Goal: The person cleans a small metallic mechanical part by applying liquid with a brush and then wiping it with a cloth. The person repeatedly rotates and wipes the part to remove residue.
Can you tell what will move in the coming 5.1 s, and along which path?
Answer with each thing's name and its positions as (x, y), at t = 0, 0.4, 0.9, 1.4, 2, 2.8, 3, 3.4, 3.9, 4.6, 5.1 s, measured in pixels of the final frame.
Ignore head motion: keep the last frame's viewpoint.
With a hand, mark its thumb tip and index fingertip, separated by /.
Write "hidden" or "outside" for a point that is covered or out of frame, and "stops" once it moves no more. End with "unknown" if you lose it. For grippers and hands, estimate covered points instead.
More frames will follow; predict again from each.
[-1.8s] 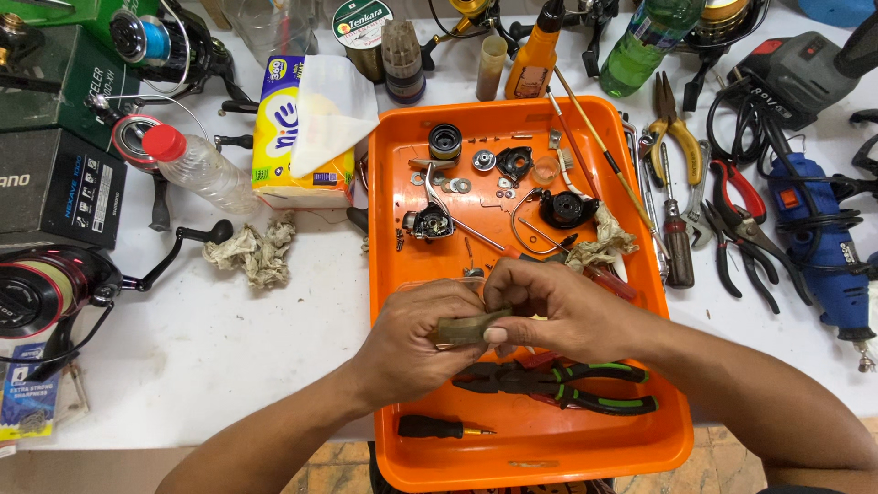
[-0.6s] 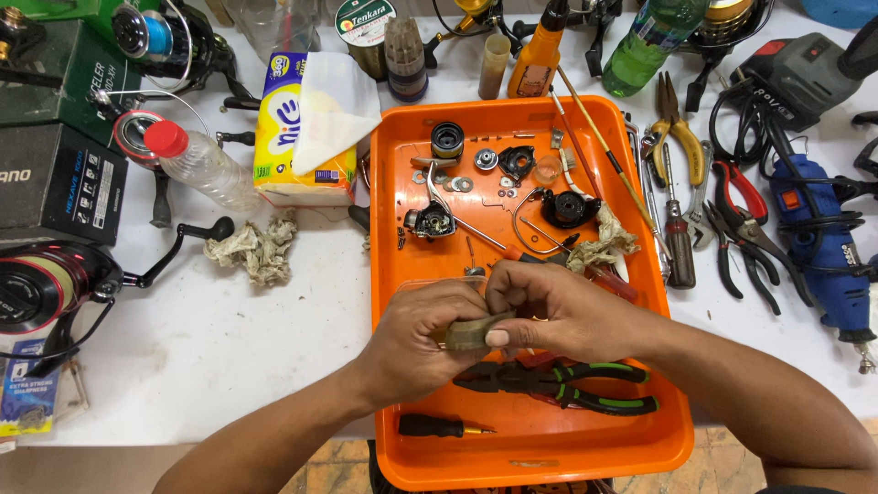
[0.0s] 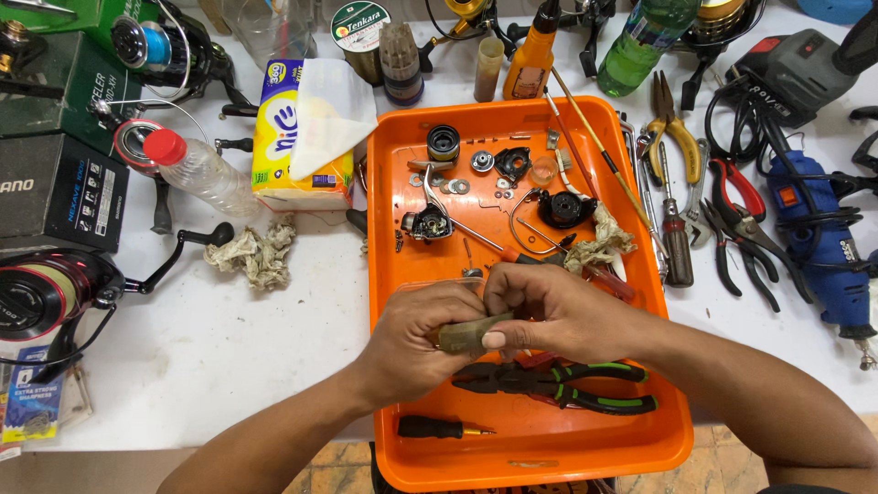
small olive-green cloth strip: (469, 335) (474, 333) (471, 332) (503, 300) (483, 315) (483, 319) (475, 324) (471, 327) (478, 334) stops
left hand: (502, 333)/(499, 333) (501, 337)/(490, 336) (507, 337)/(495, 336) (486, 338)/(477, 327) (484, 337)/(480, 321) (490, 343)/(487, 329) (501, 339)/(496, 330) (507, 335)/(499, 350) (493, 334)/(487, 334) (508, 341)/(494, 343) (494, 339)/(489, 333)
right hand: (489, 340)/(485, 328) (496, 338)/(487, 330) (491, 336)/(489, 329) (524, 305)/(524, 299) (502, 326)/(509, 318) (501, 334)/(504, 325) (492, 334)/(496, 324) (487, 339)/(509, 323) (496, 339)/(509, 325) (494, 336)/(505, 320) (494, 338)/(508, 331)

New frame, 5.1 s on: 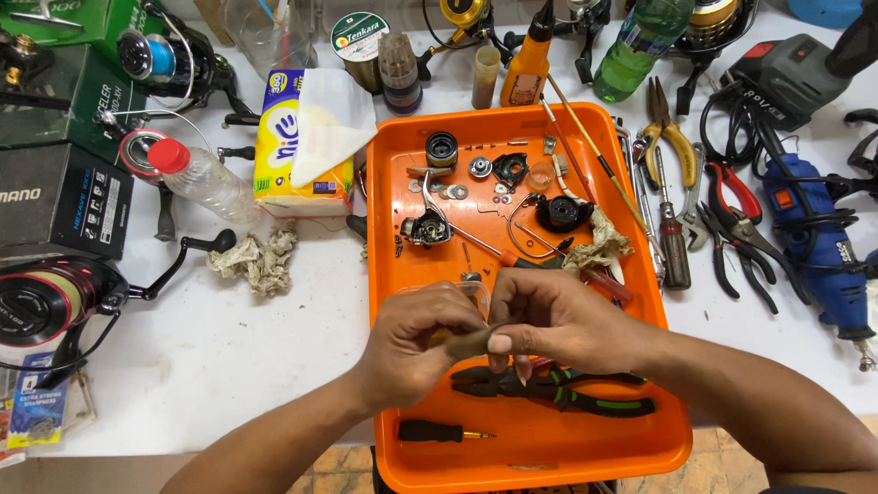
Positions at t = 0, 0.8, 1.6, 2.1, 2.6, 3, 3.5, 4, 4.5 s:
small olive-green cloth strip: (472, 342) (489, 305) (477, 326) stops
left hand: (491, 341)/(486, 335) (485, 338)/(476, 329) (497, 345)/(499, 340) (499, 350)/(507, 361) (492, 336)/(505, 347) (496, 332)/(501, 359) (498, 335)/(502, 362) (489, 341)/(501, 342) (492, 332)/(494, 350)
right hand: (491, 339)/(506, 333) (508, 323)/(502, 324) (488, 343)/(497, 350) (488, 343)/(504, 334) (492, 344)/(503, 331) (487, 340)/(500, 329) (488, 338)/(501, 323) (494, 330)/(496, 321) (493, 331)/(498, 319)

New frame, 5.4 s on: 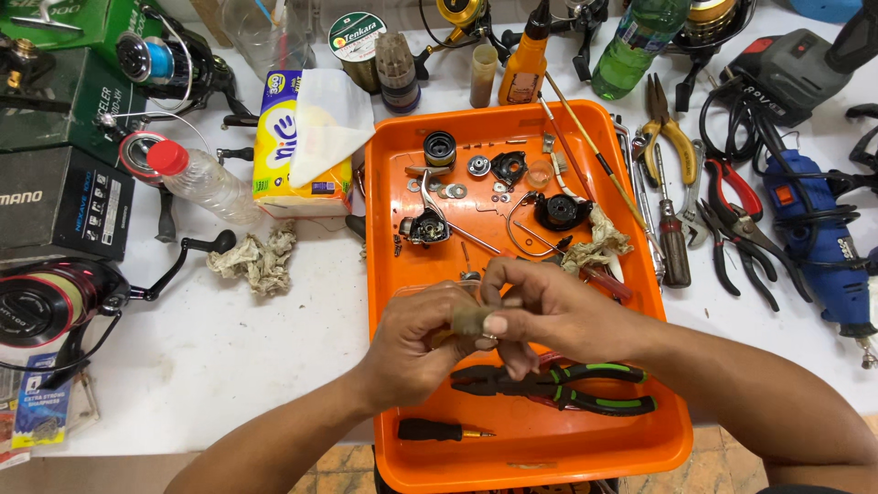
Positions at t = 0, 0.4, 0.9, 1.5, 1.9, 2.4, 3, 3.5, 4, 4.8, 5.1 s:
small olive-green cloth strip: (472, 320) (492, 307) (481, 325) (478, 317) (480, 324) (475, 331) (475, 338) (476, 340) (513, 305) (478, 338) (476, 334)
left hand: (492, 332)/(485, 339) (478, 335)/(479, 329) (490, 335)/(490, 332) (494, 334)/(497, 326) (481, 335)/(481, 329) (494, 339)/(485, 344) (479, 332)/(486, 345) (479, 331)/(487, 345) (487, 332)/(488, 329) (493, 339)/(493, 339) (485, 329)/(492, 340)
right hand: (486, 324)/(497, 316) (510, 314)/(519, 314) (488, 326)/(495, 325) (487, 326)/(495, 322) (490, 331)/(501, 327) (485, 338)/(503, 324) (484, 342)/(502, 328) (484, 348)/(509, 333) (525, 311)/(522, 315) (484, 342)/(496, 343) (483, 342)/(513, 334)

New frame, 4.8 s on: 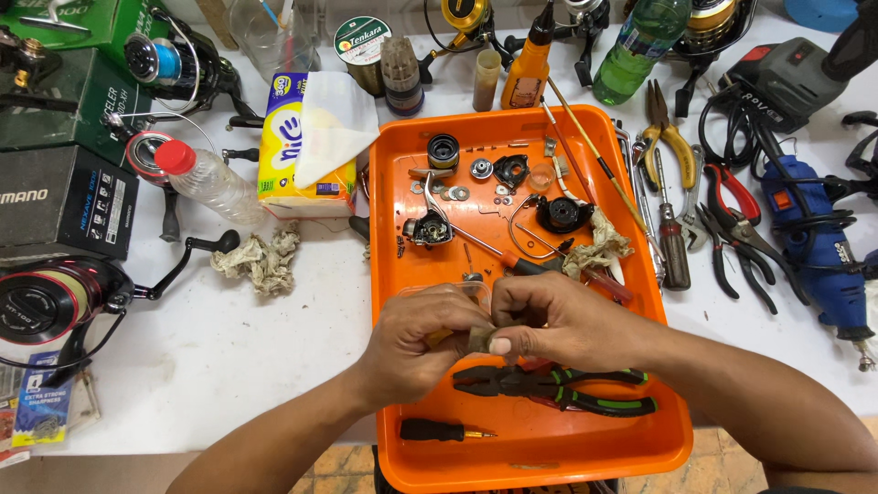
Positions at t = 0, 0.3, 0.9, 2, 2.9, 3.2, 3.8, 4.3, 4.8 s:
small olive-green cloth strip: (481, 338) (480, 334) (482, 340) (478, 338) (477, 334) (501, 289) (506, 313) (498, 329) (486, 339)
left hand: (497, 338)/(497, 338) (489, 329)/(496, 339) (494, 335)/(492, 340) (505, 334)/(509, 343) (493, 337)/(512, 364) (483, 331)/(486, 323) (485, 335)/(485, 327) (494, 333)/(494, 333) (501, 335)/(500, 344)
right hand: (487, 342)/(499, 343) (487, 342)/(516, 334) (487, 349)/(512, 343) (481, 348)/(498, 357) (484, 344)/(516, 352) (513, 294)/(512, 320) (507, 320)/(508, 337) (490, 338)/(497, 349) (485, 344)/(514, 336)

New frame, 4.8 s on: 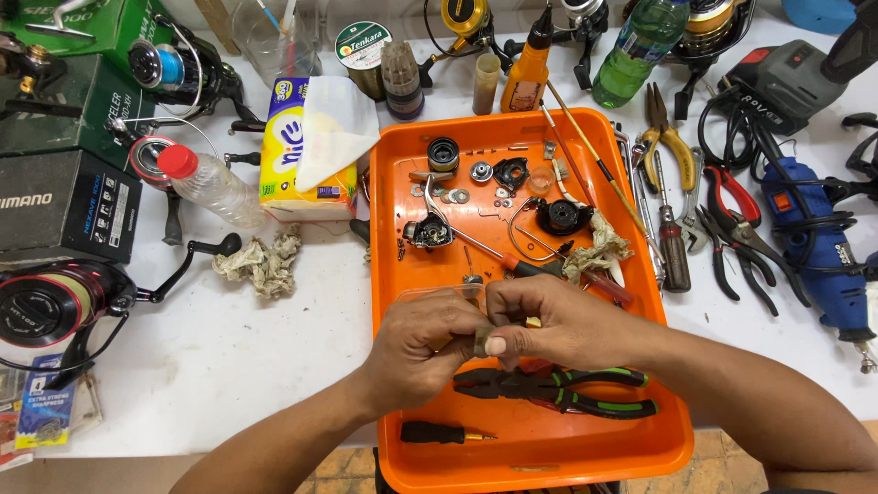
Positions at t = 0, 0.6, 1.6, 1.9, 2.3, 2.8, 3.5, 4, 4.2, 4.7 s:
small olive-green cloth strip: (484, 340) (490, 350) (520, 306) (516, 311) (522, 312) (523, 319) (530, 331) stops
left hand: (499, 336)/(498, 345) (494, 343)/(493, 352) (475, 332)/(475, 322) (480, 334)/(477, 325) (487, 335)/(484, 323) (487, 333)/(486, 324) (487, 330)/(487, 333) stops
right hand: (484, 346)/(513, 338) (489, 356)/(516, 344) (524, 308)/(515, 315) (511, 310)/(506, 314) (499, 309)/(509, 316) (501, 315)/(508, 323) (509, 327)/(517, 344) (511, 325)/(522, 346) (511, 323)/(525, 349) (508, 331)/(524, 355)

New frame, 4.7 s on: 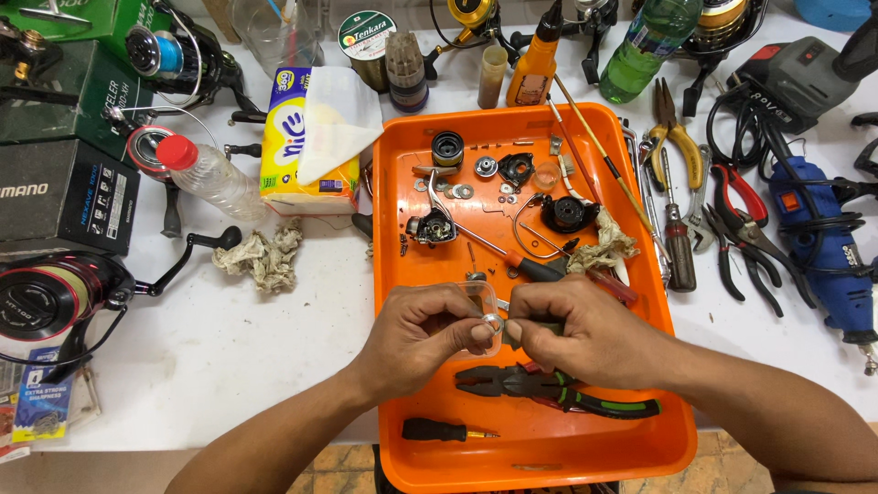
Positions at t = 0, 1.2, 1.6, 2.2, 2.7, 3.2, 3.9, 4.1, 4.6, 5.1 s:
small olive-green cloth strip: (534, 328) (516, 333) (514, 332) (513, 334) (513, 334) (513, 336) (513, 333) (518, 325) (531, 317) (532, 320)
left hand: (495, 324)/(490, 333) (494, 324)/(490, 333) (492, 321)/(490, 333) (492, 321)/(490, 333) (492, 322)/(490, 334) (491, 324)/(489, 336) (492, 321)/(487, 338) (492, 321)/(490, 335) (487, 320)/(490, 317) (489, 321)/(491, 312)
right hand: (513, 330)/(529, 355) (511, 328)/(523, 356) (510, 327)/(519, 357) (510, 330)/(517, 357) (511, 327)/(520, 357) (509, 333)/(521, 360) (510, 329)/(524, 358) (511, 324)/(520, 348) (511, 308)/(516, 335) (508, 315)/(514, 338)

